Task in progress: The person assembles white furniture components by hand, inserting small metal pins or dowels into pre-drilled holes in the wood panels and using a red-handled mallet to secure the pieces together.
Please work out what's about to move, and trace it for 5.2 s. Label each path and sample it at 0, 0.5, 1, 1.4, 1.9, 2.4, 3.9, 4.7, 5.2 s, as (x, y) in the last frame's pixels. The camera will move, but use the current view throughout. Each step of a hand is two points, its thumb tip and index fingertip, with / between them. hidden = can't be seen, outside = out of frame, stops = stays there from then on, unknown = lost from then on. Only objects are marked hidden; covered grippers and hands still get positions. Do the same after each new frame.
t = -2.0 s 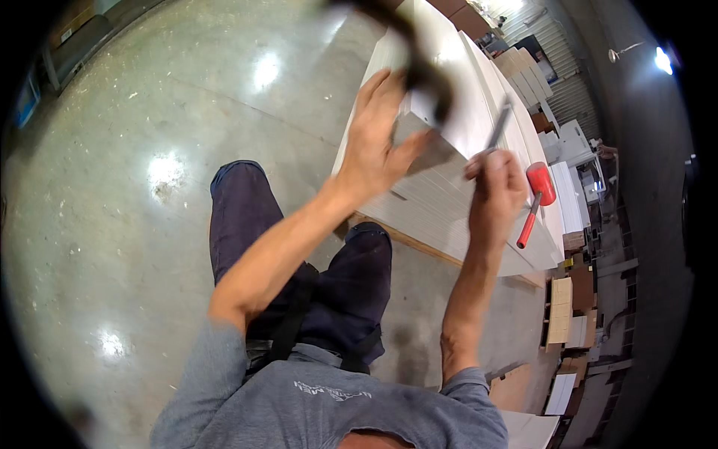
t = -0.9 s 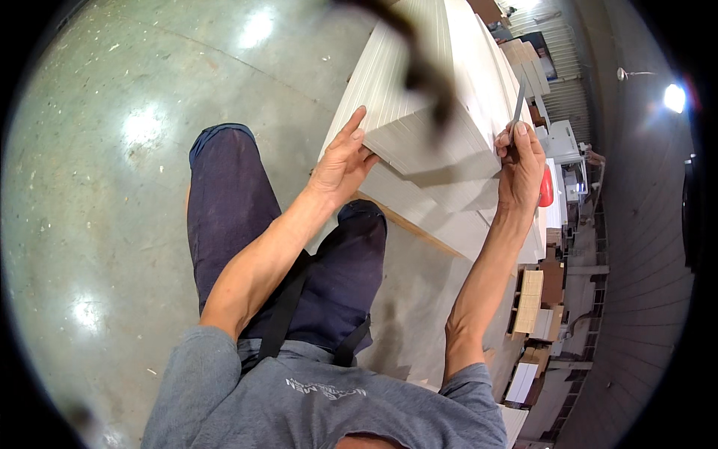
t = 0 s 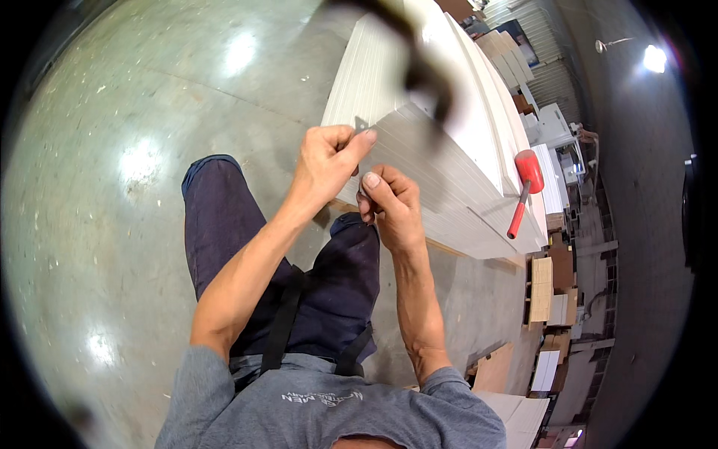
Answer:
flat metal blade: (361, 157) (400, 109) (403, 111) (402, 112) (374, 127) (382, 117) (340, 136) (338, 119) (385, 93)
left hand: (368, 136)/(355, 161) (395, 85)/(380, 117) (395, 89)/(385, 117) (390, 91)/(379, 121) (363, 104)/(354, 135) (382, 96)/(365, 117) (345, 108)/(330, 128) (336, 127)/(340, 119) (392, 101)/(402, 90)
right hand: (372, 173)/(364, 189) (422, 128)/(406, 146) (421, 127)/(413, 146) (417, 129)/(409, 148) (390, 140)/(381, 158) (389, 140)/(376, 159) (342, 155)/(325, 176) (415, 125)/(428, 98) (410, 125)/(424, 96)

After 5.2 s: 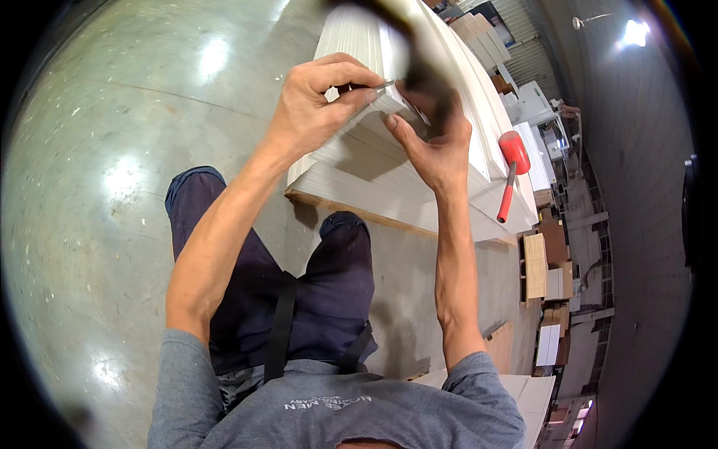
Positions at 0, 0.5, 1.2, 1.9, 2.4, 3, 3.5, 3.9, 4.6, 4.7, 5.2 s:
flat metal blade: (361, 89) (376, 99) (388, 108) (384, 118) (392, 99) (367, 114) (389, 109) (341, 175) (284, 181) (285, 182) (279, 182)
left hand: (368, 96)/(378, 84) (368, 99)/(378, 92) (364, 105)/(387, 99) (359, 114)/(386, 107) (366, 106)/(390, 98) (347, 111)/(368, 106) (363, 114)/(388, 107) (326, 173)/(337, 170) (282, 187)/(284, 179) stops
right hand: (390, 120)/(403, 88) (390, 120)/(402, 89) (390, 121)/(403, 87) (387, 122)/(402, 87) (395, 124)/(404, 89) (393, 121)/(402, 85) (397, 123)/(403, 89) (392, 128)/(395, 89) (370, 118)/(367, 98) (367, 106)/(370, 95) (350, 129)/(351, 118)

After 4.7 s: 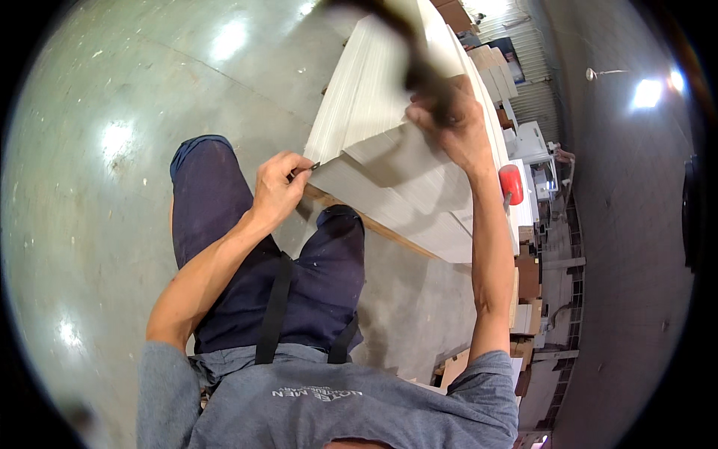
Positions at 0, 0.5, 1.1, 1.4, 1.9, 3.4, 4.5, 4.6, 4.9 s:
flat metal blade: (310, 168) (303, 168) (306, 161) (308, 157) (312, 150) (353, 136) (319, 223) (316, 231) (307, 227)
left hand: (305, 172)/(308, 165) (302, 170)/(303, 164) (299, 166)/(302, 160) (321, 191)/(332, 187) (318, 144)/(310, 141) (344, 118)/(333, 127) (333, 143)/(332, 119) (327, 142)/(326, 122) (309, 137)/(309, 125)
right hand: (410, 116)/(414, 107) (387, 132)/(391, 123) (330, 182)/(329, 189) (339, 187)/(319, 202) (362, 175)/(341, 175) (364, 150)/(347, 158) (329, 229)/(322, 241) (326, 234)/(319, 246) (318, 234)/(310, 246)

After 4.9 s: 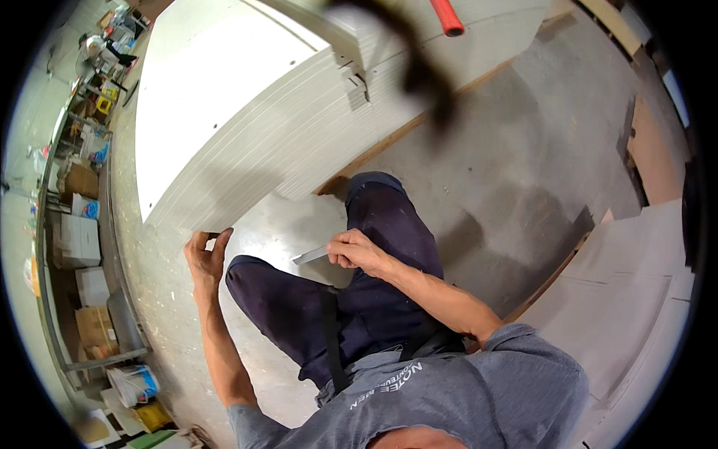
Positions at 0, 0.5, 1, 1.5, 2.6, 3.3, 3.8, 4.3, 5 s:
flat metal blade: (313, 255) (306, 261) (293, 278) (305, 278) (315, 247) (331, 62) (330, 63) (329, 62) (333, 81)
left hand: (228, 231)/(220, 227) (265, 259)/(279, 261) (285, 275)/(294, 282) (295, 290)/(304, 296) (298, 262)/(307, 273) (318, 79)/(337, 96) (320, 78)/(339, 93) (319, 80)/(338, 94) (316, 90)/(327, 109)
right hand: (328, 246)/(334, 260) (328, 253)/(335, 266) (353, 167)/(353, 145) (351, 121)/(340, 112) (346, 48)/(332, 52) (338, 31)/(343, 68) (336, 33)/(340, 70) (335, 36)/(338, 70) (343, 52)/(343, 88)

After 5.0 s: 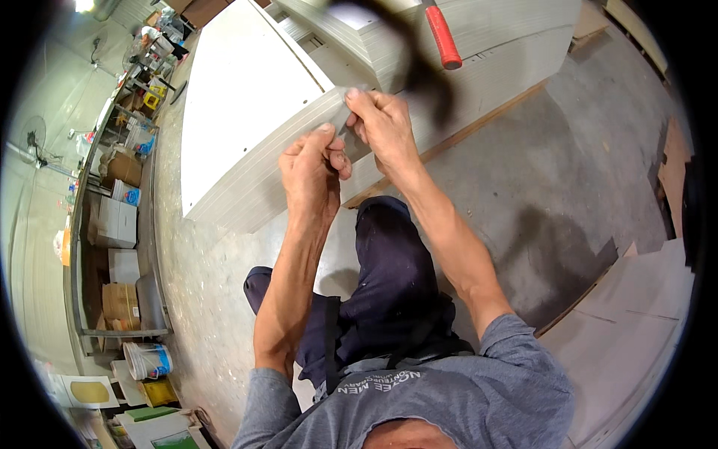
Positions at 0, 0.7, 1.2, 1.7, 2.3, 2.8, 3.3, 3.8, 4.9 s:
flat metal blade: (341, 117) (353, 114) (349, 119) (334, 116) (353, 117) (346, 138) (248, 189) (180, 234) (230, 207)
left hand: (326, 125)/(335, 142) (344, 126)/(365, 135) (335, 132)/(349, 147) (318, 124)/(323, 143) (349, 138)/(363, 149) (334, 153)/(341, 166) (296, 282)/(308, 289) (191, 243)/(203, 234) (240, 216)/(250, 204)
right hand: (351, 91)/(352, 122) (344, 88)/(355, 111) (350, 94)/(353, 120) (348, 90)/(348, 123) (347, 99)/(354, 120) (355, 118)/(354, 143) (362, 119)/(364, 92) (366, 139)/(367, 119) (328, 181)/(325, 187)

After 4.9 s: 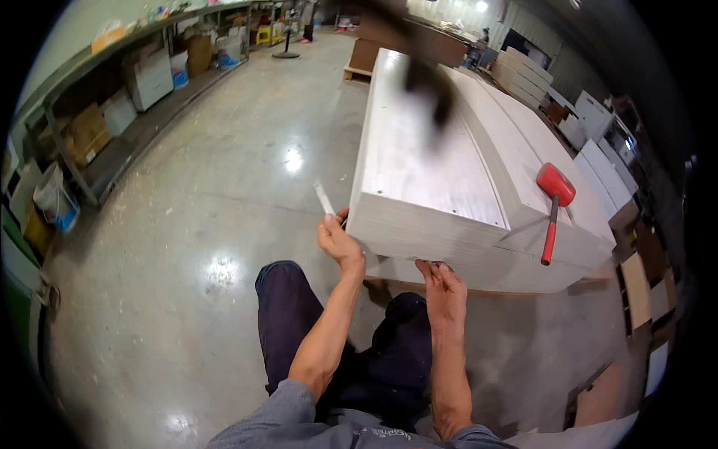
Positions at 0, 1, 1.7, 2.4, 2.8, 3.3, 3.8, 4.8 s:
flat metal blade: (325, 202) hidden (440, 120) (441, 147) (441, 147) (441, 147) (441, 147) hidden
red rubber mallet: (554, 208) (554, 208) (554, 208) (554, 208) (554, 208) (550, 209) (560, 211) (578, 214)
left hand: (324, 217)/(339, 217) (335, 175)/(347, 179) (416, 120)/(407, 131) (430, 137)/(415, 124) (424, 147)/(415, 142) (422, 144)/(415, 142) (418, 144)/(413, 142) (465, 230)/(466, 220)
right hand: (443, 265)/(438, 266) (433, 213)/(426, 214) (443, 358)/(438, 357) (508, 262)/(504, 260) (517, 245)/(512, 246) (545, 251)/(528, 247) (552, 222)/(546, 226) (510, 257)/(506, 257)

